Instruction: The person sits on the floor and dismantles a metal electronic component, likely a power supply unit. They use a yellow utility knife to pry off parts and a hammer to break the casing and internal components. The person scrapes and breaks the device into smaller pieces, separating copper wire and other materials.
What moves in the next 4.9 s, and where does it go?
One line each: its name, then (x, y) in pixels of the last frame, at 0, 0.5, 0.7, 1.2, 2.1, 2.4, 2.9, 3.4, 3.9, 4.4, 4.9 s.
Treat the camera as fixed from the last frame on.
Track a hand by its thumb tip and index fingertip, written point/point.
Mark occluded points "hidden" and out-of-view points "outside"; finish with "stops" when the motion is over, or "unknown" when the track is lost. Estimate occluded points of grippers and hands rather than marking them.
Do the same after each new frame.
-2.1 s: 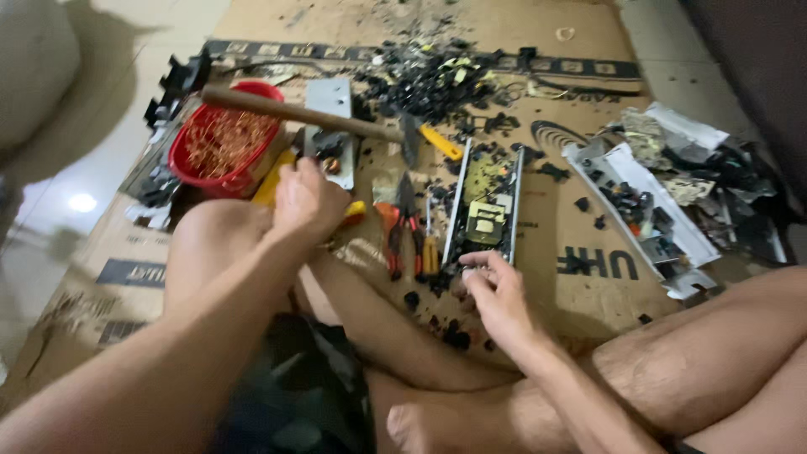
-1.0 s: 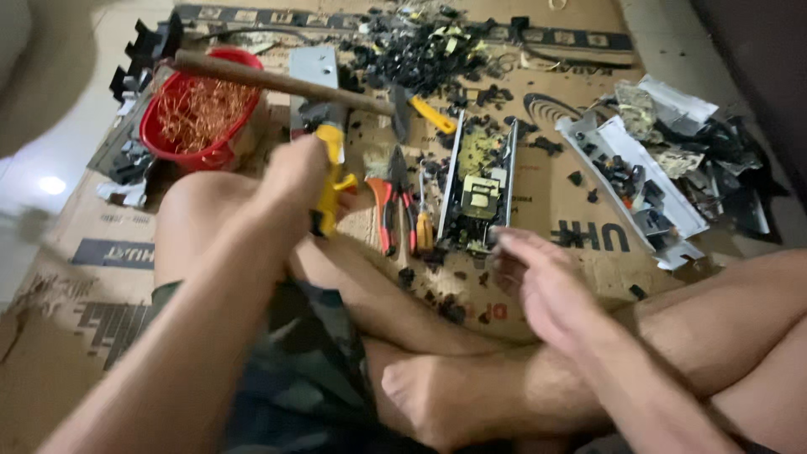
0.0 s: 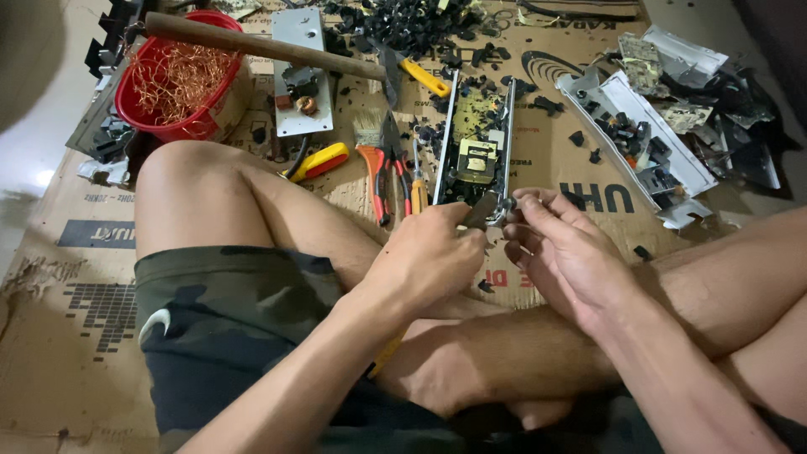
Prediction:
yellow utility knife: (422, 293) (430, 291) (430, 290) (409, 276) (392, 321) (392, 319) (391, 313) (420, 255) (388, 280) (395, 290) (422, 288)
small grey electronic component: (509, 203) (506, 204) (502, 204) (499, 211) (491, 226) (490, 226) (499, 220) (483, 227) (469, 236) (498, 217) (504, 214)
left hand: (482, 236)/(480, 241) (481, 218)/(476, 247) (480, 215)/(470, 247) (475, 218)/(461, 246) (464, 234)/(465, 260) (465, 235)/(460, 254) (482, 226)/(461, 246) (474, 233)/(466, 230) (460, 223)/(453, 235) (458, 188)/(454, 212) (473, 222)/(467, 237)
right hand: (531, 203)/(515, 195) (522, 204)/(509, 200) (520, 202)/(511, 197) (514, 205)/(507, 207) (491, 233)/(490, 220) (486, 239)/(486, 222) (492, 224)/(489, 210) (492, 230)/(486, 215) (477, 240)/(477, 227) (496, 225)/(494, 208) (497, 221)/(499, 203)

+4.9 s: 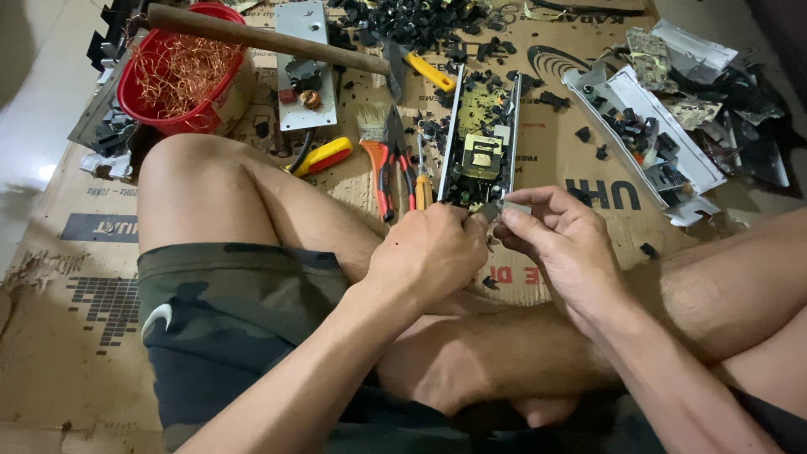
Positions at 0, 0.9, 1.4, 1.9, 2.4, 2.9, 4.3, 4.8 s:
yellow utility knife: (429, 284) (401, 286) (402, 308) (411, 298) (416, 291) (420, 284) (419, 271) (395, 287)
small grey electronic component: (512, 209) (505, 219) (497, 222) (494, 219) (498, 217) (494, 223) (489, 218) (485, 218)
left hand: (481, 217)/(474, 233) (470, 225)/(452, 248) (476, 239)/(473, 276) (490, 230)/(500, 231) (481, 226)/(491, 234) (475, 229)/(483, 242) (488, 233)/(475, 219) (478, 222)/(469, 232)
right hand: (506, 217)/(507, 199) (500, 225)/(499, 208) (493, 227)/(492, 210) (502, 223)/(493, 212) (509, 211)/(498, 206) (503, 218)/(495, 211) (498, 223)/(485, 220) (496, 225)/(483, 220)

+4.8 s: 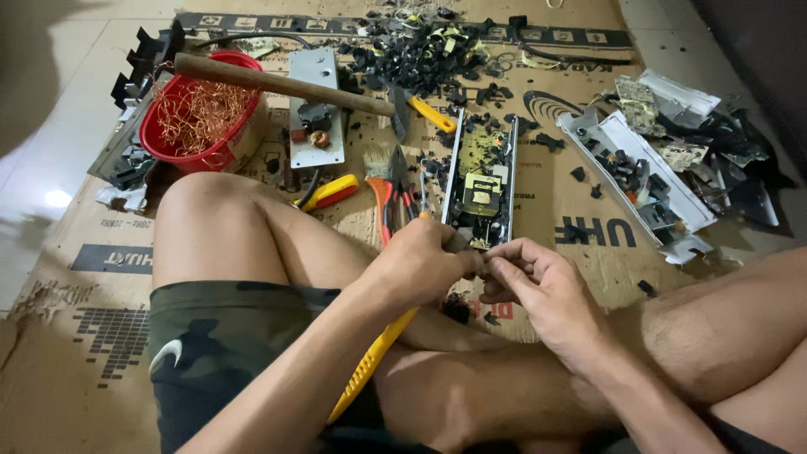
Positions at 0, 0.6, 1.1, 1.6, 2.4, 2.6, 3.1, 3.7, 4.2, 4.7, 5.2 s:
yellow utility knife: (397, 324) (402, 327) (418, 347) (415, 336) (410, 319) (409, 315) (399, 299) (401, 322) (416, 341) (414, 337) (399, 304)
small grey electronic component: (484, 257) (501, 255) (502, 253) (497, 258) stops
left hand: (477, 261)/(469, 270) (466, 232)/(468, 245) (497, 267)/(506, 279) (482, 269)/(487, 290) (482, 270)/(479, 294) (483, 278)/(476, 292) (480, 275)/(474, 288) (474, 282)/(477, 295) (491, 281)/(498, 310) (491, 273)/(500, 312) (459, 286)/(456, 281)
right hand: (495, 264)/(483, 259) (502, 267)/(500, 249) (513, 253)/(501, 249) (507, 257)/(495, 260) (508, 253)/(506, 265) (507, 252)/(506, 267) (510, 253)/(508, 266) (500, 260)/(496, 273) (501, 255)/(501, 269) (506, 254)/(503, 268) (512, 253)/(508, 264)

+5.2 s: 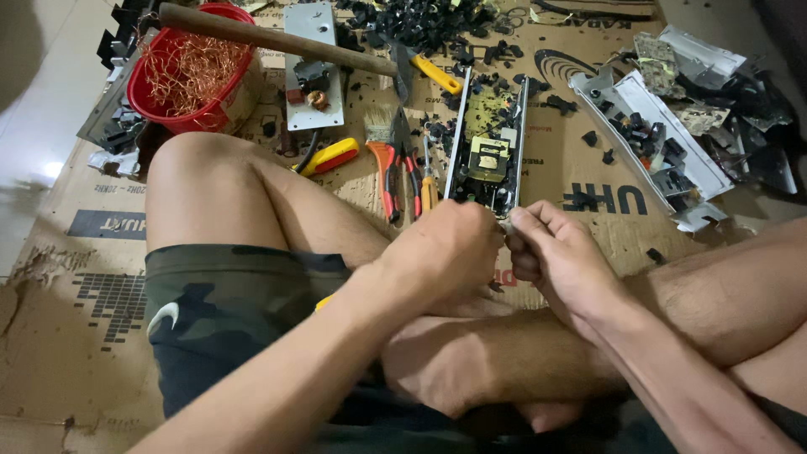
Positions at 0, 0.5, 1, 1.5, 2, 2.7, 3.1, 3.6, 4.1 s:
yellow utility knife: (401, 267) (414, 286) (415, 284) (421, 270) (413, 286) hidden hidden hidden (407, 295)
left hand: (463, 249)/(460, 244) (507, 217)/(514, 240) (495, 226)/(502, 257) (497, 225)/(491, 248) (486, 238)/(487, 265) (489, 230)/(491, 243) (500, 217)/(507, 217) (487, 229)/(494, 241) (493, 239)/(500, 259)
right hand: (520, 214)/(516, 226) (525, 206)/(514, 221) (529, 210)/(516, 211) (531, 212)/(517, 207) (520, 218)/(504, 215) (524, 218)/(509, 214) (522, 220)/(508, 211) (516, 222)/(507, 216) (510, 228)/(499, 221)

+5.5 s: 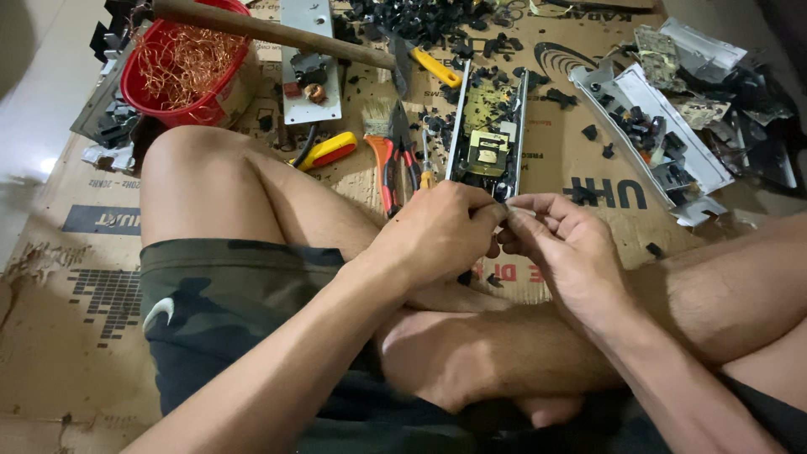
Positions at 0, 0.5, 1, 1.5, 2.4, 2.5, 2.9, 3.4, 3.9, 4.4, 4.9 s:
yellow utility knife: hidden hidden hidden (420, 282) (385, 263) (385, 263) (403, 274) (424, 286) (425, 291) (425, 296) (436, 296)
left hand: (496, 213)/(508, 223) (487, 210)/(497, 240) (504, 180)/(505, 213) (499, 220)/(504, 247) (504, 226)/(513, 243) (499, 225)/(510, 245) (504, 233)/(517, 249) (495, 207)/(498, 225) (510, 228)/(516, 253) (508, 226)/(518, 244) (511, 217)/(518, 235)
right hand: (519, 217)/(513, 205) (522, 218)/(515, 207) (522, 210)/(519, 199) (531, 206)/(526, 192) (530, 202)/(510, 206) (531, 206)/(505, 210) (524, 207)/(503, 215) (530, 208)/(508, 212) (538, 205)/(518, 210) stops

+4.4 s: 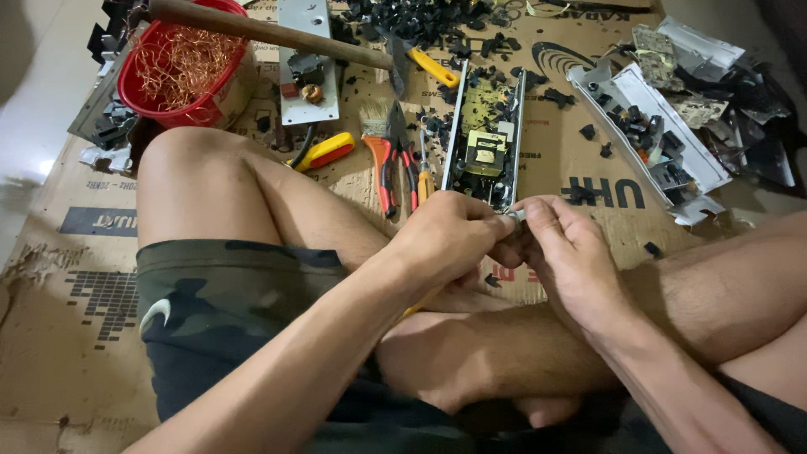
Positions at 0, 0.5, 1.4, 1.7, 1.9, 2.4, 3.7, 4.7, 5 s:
yellow utility knife: (422, 296) (433, 295) (419, 286) (377, 271) (380, 280) (374, 260) (357, 248) (402, 266) (398, 264)
left hand: (505, 225)/(515, 243) (507, 216)/(515, 235) (507, 223)/(510, 249) (502, 238)/(505, 254) (507, 238)/(504, 249) (498, 215)/(502, 214) (497, 237)/(495, 224) (489, 220)/(495, 223) (493, 228)/(498, 216)
right hand: (534, 204)/(512, 211) (536, 204)/(512, 213) (526, 207)/(503, 205) (534, 212)/(517, 216) (531, 213)/(511, 211) (526, 211)/(515, 206) (518, 219)/(510, 215) (509, 226)/(507, 214) (520, 216)/(513, 211)

